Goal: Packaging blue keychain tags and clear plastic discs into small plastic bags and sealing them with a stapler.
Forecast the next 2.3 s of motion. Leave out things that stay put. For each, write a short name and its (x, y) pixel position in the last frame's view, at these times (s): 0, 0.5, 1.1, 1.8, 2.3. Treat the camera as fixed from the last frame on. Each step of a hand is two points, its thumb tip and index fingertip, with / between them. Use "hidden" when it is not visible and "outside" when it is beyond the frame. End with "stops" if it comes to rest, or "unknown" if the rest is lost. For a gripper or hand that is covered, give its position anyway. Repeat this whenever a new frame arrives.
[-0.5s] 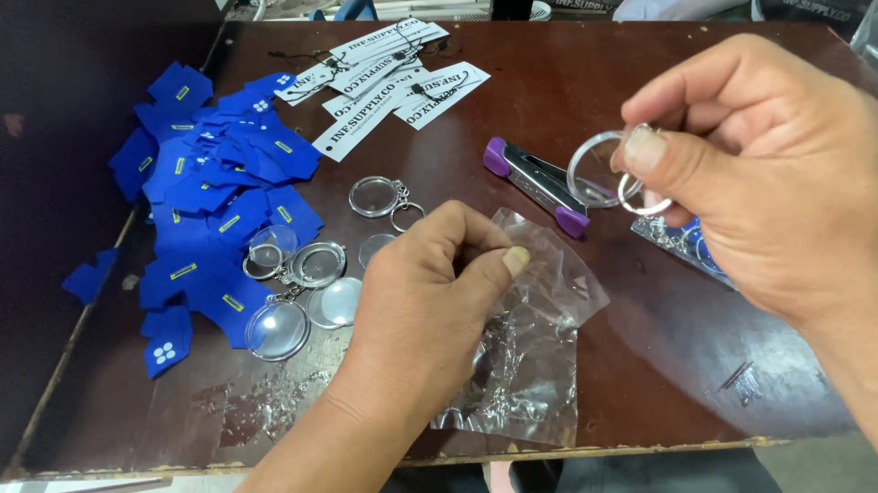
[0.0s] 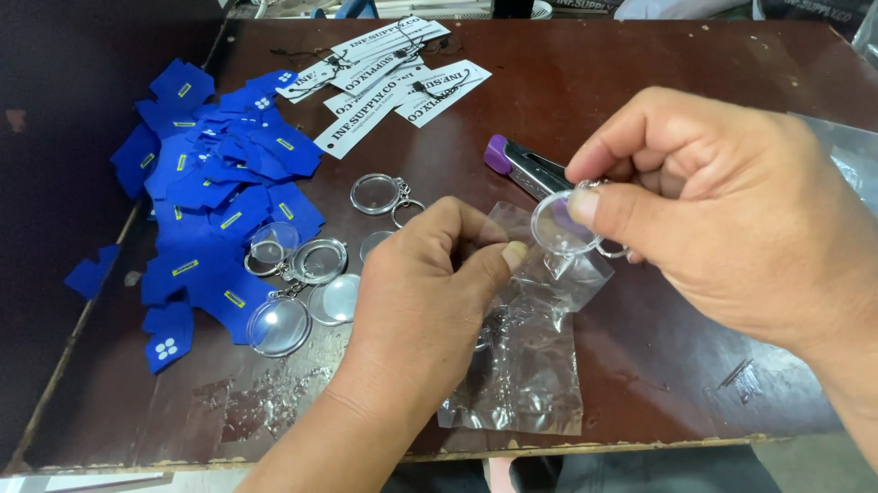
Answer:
clear round plastic keychain with metal ring: (571, 225) (588, 208) (563, 235) (539, 225) (546, 224)
small clear plastic bag: (528, 326) (530, 327) (529, 325) (521, 294) (527, 272)
left hand: (516, 252)/(504, 262) (513, 257)/(504, 261) (511, 249)/(515, 256) (538, 250)/(513, 220) (515, 257)/(514, 252)
right hand: (578, 198)/(579, 179) (594, 186)/(593, 172) (574, 207)/(560, 203) (542, 207)/(513, 179) (545, 188)/(508, 142)

